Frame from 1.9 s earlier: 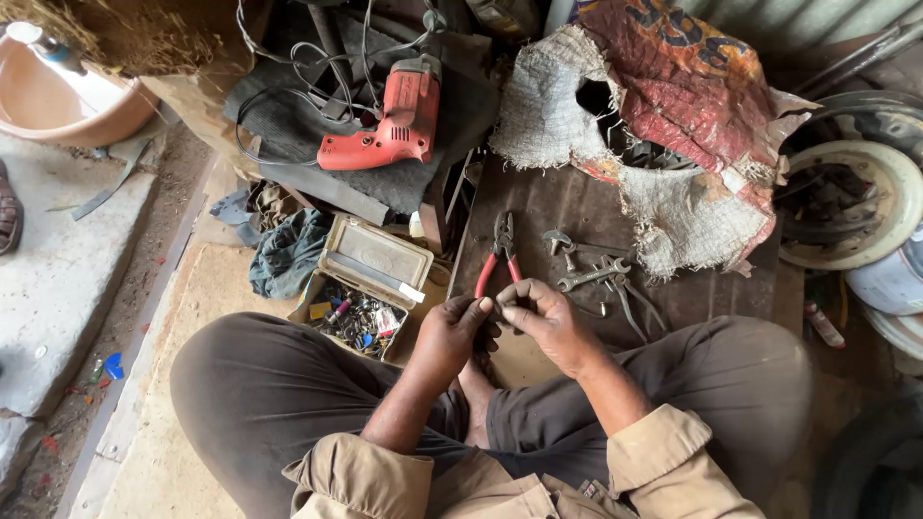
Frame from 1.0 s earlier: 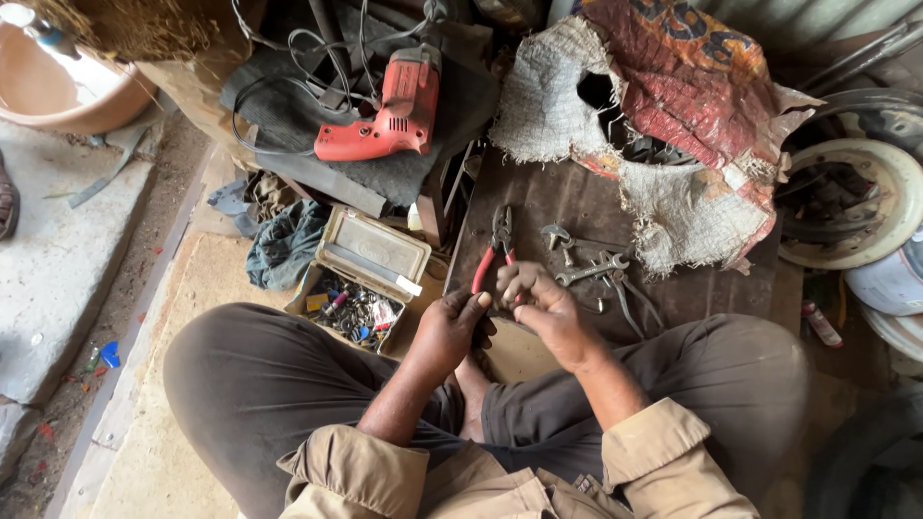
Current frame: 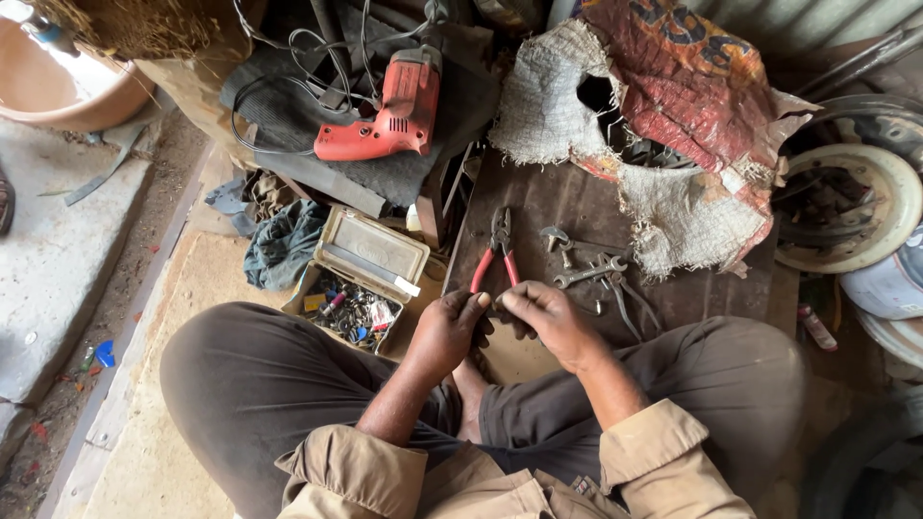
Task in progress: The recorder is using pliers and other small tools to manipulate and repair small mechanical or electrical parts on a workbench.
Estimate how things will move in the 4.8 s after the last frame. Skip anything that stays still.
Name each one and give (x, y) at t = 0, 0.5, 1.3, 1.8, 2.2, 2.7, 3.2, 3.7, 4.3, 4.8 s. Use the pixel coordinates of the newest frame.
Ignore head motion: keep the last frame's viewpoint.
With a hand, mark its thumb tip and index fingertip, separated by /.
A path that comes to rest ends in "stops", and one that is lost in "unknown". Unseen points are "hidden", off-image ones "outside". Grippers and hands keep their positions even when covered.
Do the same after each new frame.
small dark threaded metal part: (490, 306) (493, 303) (494, 303) (492, 304) (491, 305) (491, 307) (489, 312) (478, 306) (455, 294) (463, 318)
left hand: (486, 297)/(488, 308) (487, 297)/(487, 310) (489, 299)/(484, 312) (487, 296)/(486, 308) (485, 297)/(482, 311) (486, 300)/(483, 314) (488, 303)/(485, 318) (463, 299)/(475, 307) (443, 291)/(475, 296) (459, 295)/(478, 302)
right hand: (510, 302)/(502, 305) (517, 295)/(505, 294) (517, 294)/(506, 295) (520, 289)/(508, 292) (519, 305)/(511, 295) (510, 296)/(502, 302) (500, 315)/(494, 310) (568, 276)/(555, 266) (490, 292)/(466, 280) (512, 284)/(512, 281)

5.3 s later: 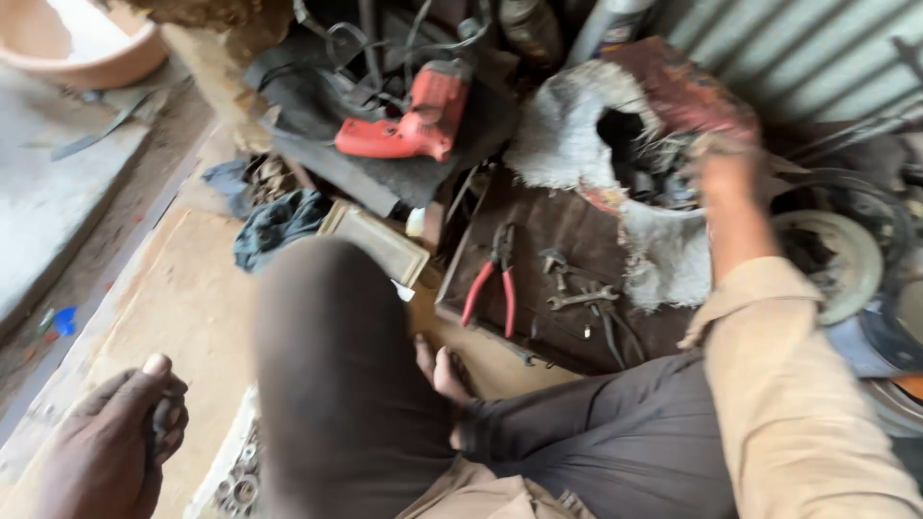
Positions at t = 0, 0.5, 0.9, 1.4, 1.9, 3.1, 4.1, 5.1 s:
red-handled pliers: (498, 267) (498, 267) (498, 267) (498, 267) (498, 267) (546, 266) (583, 276) (576, 265)
metal valve stem with round base: (554, 261) (554, 261) (580, 247) (612, 229) (642, 243) (608, 172) (538, 195) (570, 211)
torn red and white woven sack: (649, 156) (566, 123) (647, 116) (732, 134) stops
left hand: (150, 365)/(171, 389) (286, 370)/(293, 375) (282, 404)/(281, 406) (275, 322)/(265, 319) (557, 260)/(552, 235) (518, 208)/(526, 197) (483, 207)/(517, 198) (518, 213)/(528, 239)
right hand: (644, 182)/(638, 181) (491, 204)/(486, 204) (645, 184)/(640, 182) (591, 227)/(597, 217) (604, 258)/(596, 255) (535, 288)/(551, 267) (580, 317)/(581, 266) (577, 314)/(578, 260)

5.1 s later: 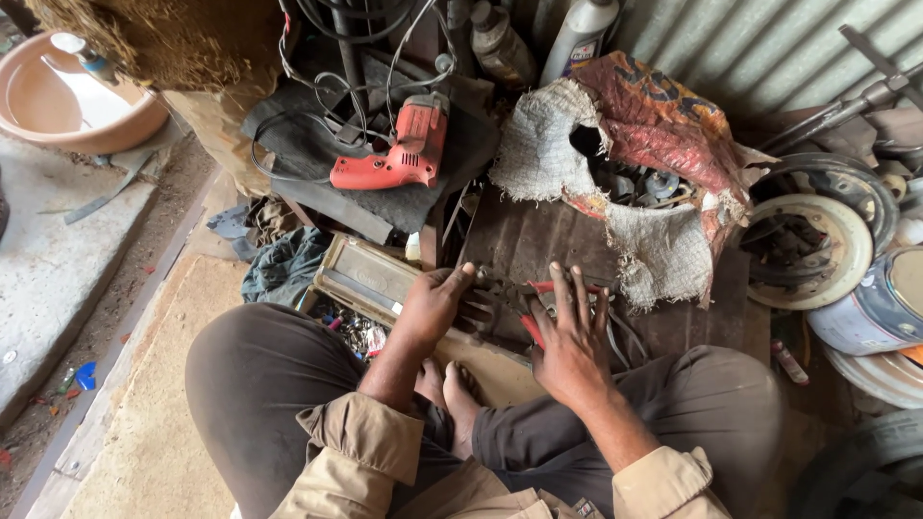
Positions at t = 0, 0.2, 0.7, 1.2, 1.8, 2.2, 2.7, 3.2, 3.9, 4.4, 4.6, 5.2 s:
red-handled pliers: (525, 306) (526, 307) (523, 311) (521, 315) (517, 319) (514, 320) (483, 301) (467, 302) (468, 292) (465, 299) (476, 294) (498, 307)
open-ended steel wrench: (593, 300) (593, 300) (593, 300) (593, 300) (593, 300) (593, 300) (593, 300) (593, 300) (593, 300) (577, 296) (569, 288) (535, 290)
metal valve stem with round base: (479, 275) (480, 278) (485, 287) (482, 287) (483, 293) (481, 294) (471, 269) (456, 251) (471, 253) (469, 252) (479, 250) (514, 266)
left hand: (467, 264)/(482, 285) (469, 268)/(479, 290) (477, 274)/(481, 295) (469, 274)/(484, 290) (471, 279)/(477, 301) (466, 269)/(478, 291) (511, 300)/(512, 310) (474, 289)/(477, 291) (489, 294)/(478, 288) (496, 299)/(482, 306) (508, 301)/(504, 309) (531, 332)/(528, 328)
right hand: (541, 348)/(532, 297) (547, 348)/(531, 295) (539, 351)/(527, 310) (530, 358)/(518, 315) (531, 357)/(522, 320) (525, 352)/(521, 328) (490, 344)/(495, 323) (469, 363)/(485, 317) (504, 365)/(503, 328) (590, 308)/(584, 307) (561, 301)/(563, 299) (541, 294)/(536, 300)

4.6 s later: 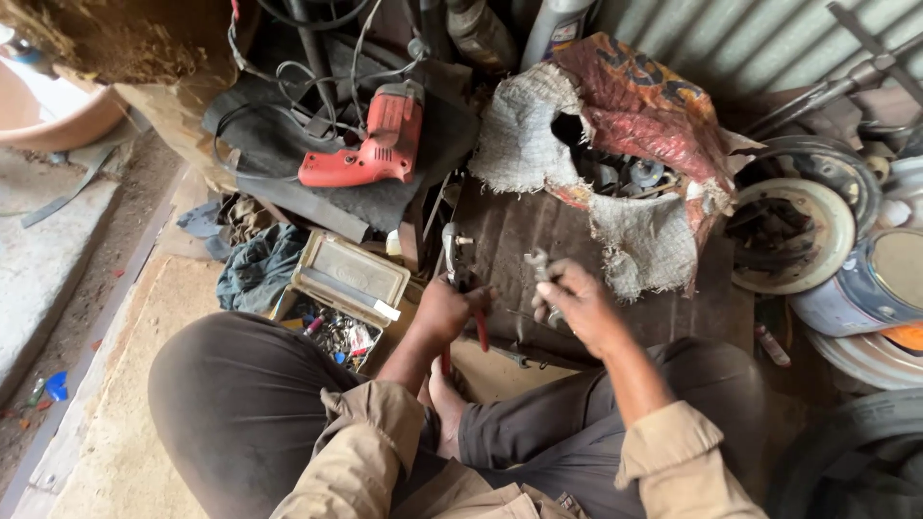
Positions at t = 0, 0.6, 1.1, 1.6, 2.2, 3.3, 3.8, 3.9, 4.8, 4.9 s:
red-handled pliers: (454, 285) (477, 298) (483, 321) (496, 336) (500, 344) (478, 317) (481, 324) (484, 324) (475, 325) (476, 326)
open-ended steel wrench: (545, 283) (511, 285) (528, 307) (540, 307) (546, 309) (542, 271) (533, 279) (541, 275) (529, 278) (526, 278)
metal valve stem with round base: (457, 239) (493, 256) (514, 280) (525, 296) (531, 306) (502, 271) (505, 275) (513, 272) (505, 274) (503, 275)
left hand: (489, 291)/(485, 299) (512, 323)/(509, 319) (521, 359)/(509, 353) (533, 385)/(510, 376) (526, 393)/(507, 386) (510, 340)/(498, 345) (502, 336)/(501, 336) (506, 336)/(500, 324) (490, 335)/(486, 328) (490, 335)/(487, 326)
right hand: (543, 289)/(545, 287) (521, 284)/(517, 290) (529, 299)/(516, 295) (540, 316)/(546, 311) (552, 323)/(554, 308) (540, 286)/(547, 283) (517, 283)/(525, 280) (527, 280)/(529, 279) (519, 283)/(526, 279) (515, 282)/(523, 278)

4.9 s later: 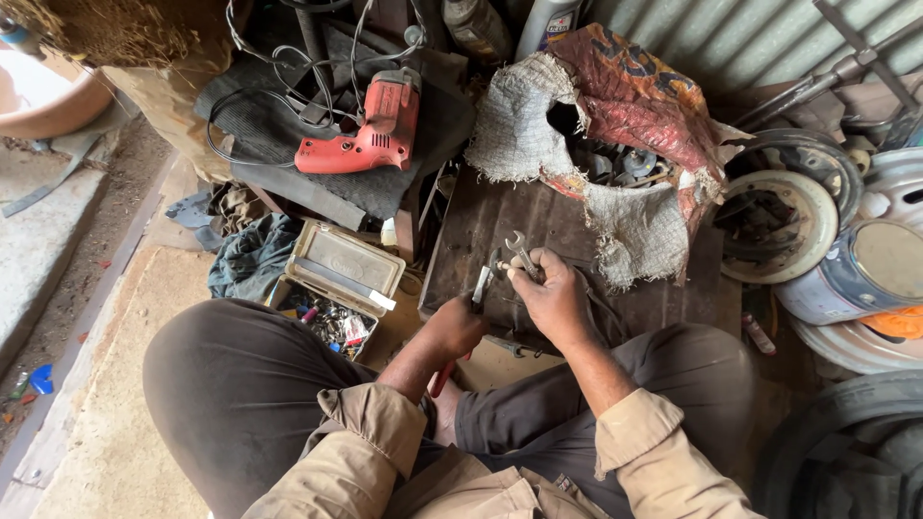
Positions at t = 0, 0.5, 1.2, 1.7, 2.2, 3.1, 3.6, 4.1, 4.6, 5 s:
red-handled pliers: (473, 314) (478, 306) (473, 309) (473, 312) (476, 302) (473, 312) (473, 309) (461, 287) (457, 280) (476, 305)
open-ended steel wrench: (526, 261) (531, 256) (512, 273) (509, 280) (508, 279) (513, 276) (515, 274) (515, 332) (525, 290) hidden
metal valve stem with round base: (499, 264) (501, 261) (493, 261) (492, 267) (493, 268) (497, 271) (499, 271) (457, 238) (451, 234) (480, 252)
left hand: (486, 323)/(484, 315) (496, 321)/(496, 310) (484, 320)/(481, 330) (478, 323)/(475, 329) (475, 323)/(472, 317) (479, 319)/(475, 321) (498, 330)/(475, 336) (484, 279)/(486, 291) (482, 280)/(486, 286) (507, 313)/(506, 319)
right hand: (512, 270)/(520, 266) (513, 270)/(518, 268) (502, 279)/(514, 281) (501, 286)/(513, 288) (502, 288)/(512, 288) (504, 291)/(509, 291) (506, 290)/(512, 289) (511, 299)/(508, 309) (527, 289)/(541, 272) (494, 239)/(477, 243)

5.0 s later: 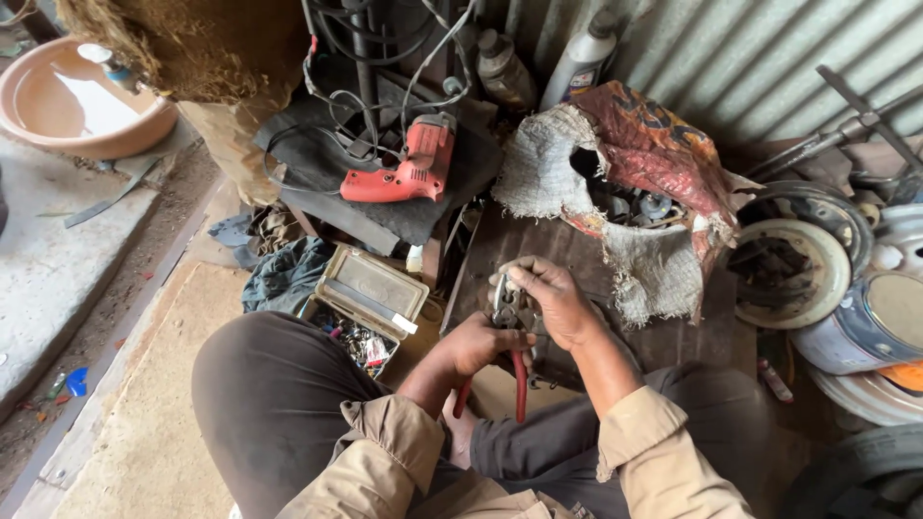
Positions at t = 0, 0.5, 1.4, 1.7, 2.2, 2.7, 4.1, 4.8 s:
red-handled pliers: (500, 329) (502, 341) (494, 346) (496, 348) (498, 345) (493, 332) (485, 324) (487, 327)
metal valve stem with round base: (508, 278) (517, 300) (519, 309) (520, 308) (523, 308) (513, 292) (478, 285) (480, 291)
left hand: (531, 338)/(529, 344) (527, 335)/(528, 346) (524, 345)/(517, 357) (525, 350)/(516, 359) (523, 349)/(517, 358) (517, 330)/(521, 336) (472, 265)/(482, 273) (475, 266)/(492, 283)
right hand: (521, 267)/(505, 269) (521, 286)/(514, 294) (520, 294)/(511, 303) (521, 294)/(511, 304) (522, 291)/(510, 302) (537, 299)/(520, 301) (492, 387)/(461, 378) (518, 388)/(460, 351)

